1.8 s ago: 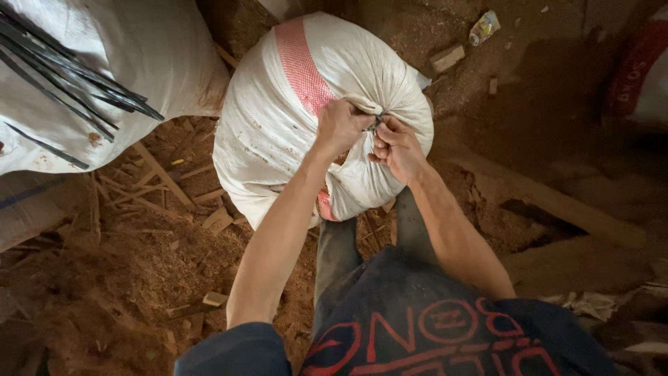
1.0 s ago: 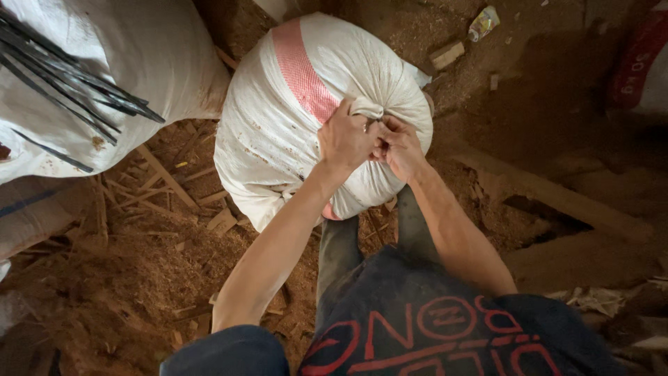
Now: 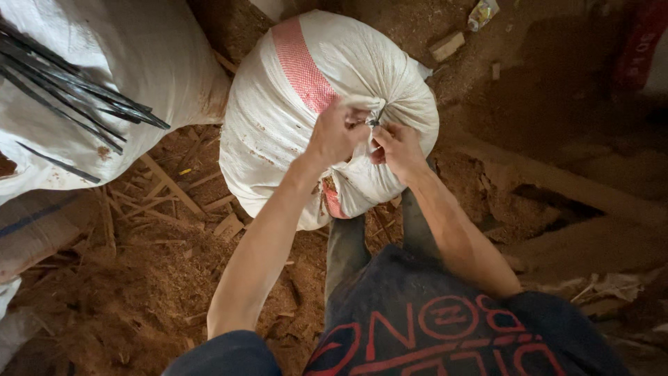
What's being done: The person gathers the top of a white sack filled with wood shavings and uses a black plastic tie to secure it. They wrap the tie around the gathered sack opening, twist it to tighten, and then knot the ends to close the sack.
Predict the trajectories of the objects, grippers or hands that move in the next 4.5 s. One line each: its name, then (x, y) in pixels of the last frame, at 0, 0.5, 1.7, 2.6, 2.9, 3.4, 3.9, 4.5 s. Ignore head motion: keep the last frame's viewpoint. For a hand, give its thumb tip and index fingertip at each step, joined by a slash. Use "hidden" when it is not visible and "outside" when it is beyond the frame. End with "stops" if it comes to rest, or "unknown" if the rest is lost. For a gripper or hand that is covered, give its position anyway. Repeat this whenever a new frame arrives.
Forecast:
white sack with red stripe: (325, 116) (345, 125) (323, 123) (322, 143) (309, 137) (313, 142) (313, 146) (317, 161)
black plastic tie: (375, 120) hidden (368, 121) (340, 178) stops
left hand: (370, 127)/(366, 113) (389, 117)/(389, 99) (377, 119)/(374, 110) (302, 193)/(291, 200) (299, 212)/(298, 218) (277, 188)/(282, 195) (307, 197)/(276, 204) (294, 235)/(278, 223)
right hand: (374, 127)/(373, 140) (356, 209)/(359, 206) (367, 145)/(369, 150) (415, 83)/(418, 73) (386, 122)/(397, 111) (377, 110)/(378, 118) (366, 97)/(369, 109) (390, 105)/(379, 105)

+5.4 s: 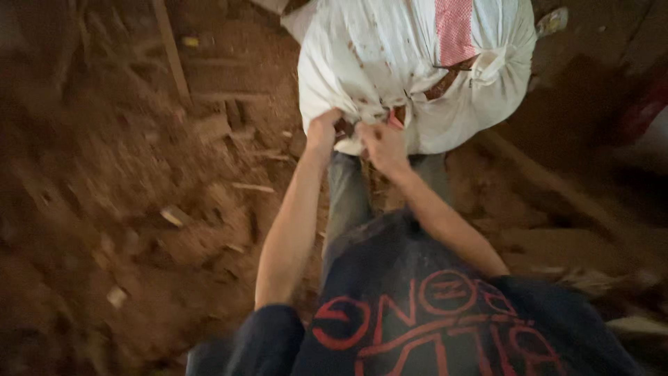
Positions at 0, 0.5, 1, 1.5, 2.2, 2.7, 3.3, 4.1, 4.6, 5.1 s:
white sack with red stripe: (412, 57) (410, 71) (419, 72) (416, 69) (415, 71) (418, 70) (415, 74) (417, 68) (424, 61) (426, 61)
black plastic tie: (349, 127) (363, 138) (373, 126) (373, 128) (374, 131) (368, 124) (369, 128) (373, 121) (381, 115) (388, 115)
left hand: (335, 108)/(345, 116) (338, 112)/(348, 117) (375, 122)/(366, 110) (369, 118)/(368, 109) (371, 132)/(360, 124) (366, 114)/(370, 110) (367, 128)/(366, 116) (371, 126)/(369, 117) (377, 122)/(376, 113) (385, 119)/(376, 118)
right hand: (361, 125)/(366, 137) (365, 144)/(364, 155) (379, 132)/(370, 136) (373, 133)/(372, 135) (375, 139)/(378, 134) (369, 135)/(368, 127) (367, 141)/(364, 130) (375, 114)/(385, 113) (389, 118)/(384, 106) (398, 116)/(394, 112)

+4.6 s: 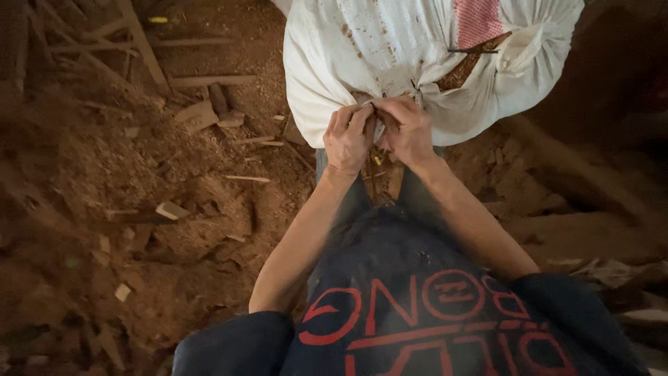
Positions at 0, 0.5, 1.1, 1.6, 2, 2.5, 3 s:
white sack with red stripe: (423, 47) (425, 47) (429, 48) (427, 49) (432, 46) (436, 39) (419, 20)
black plastic tie: (374, 109) (381, 107) (387, 106) (371, 108) (377, 107) (375, 114) (372, 105)
left hand: (370, 117)/(368, 107) (379, 113)/(369, 113) (387, 115)/(381, 114) (359, 111)/(352, 110) (375, 116)/(364, 113) (360, 108)/(356, 115) (376, 131)/(339, 100)
right hand: (384, 111)/(377, 99) (393, 107)/(388, 104) (395, 104)/(392, 103) (382, 114)/(384, 101) (383, 113)/(387, 102) (387, 130)/(391, 120) (497, 51)/(563, 39)

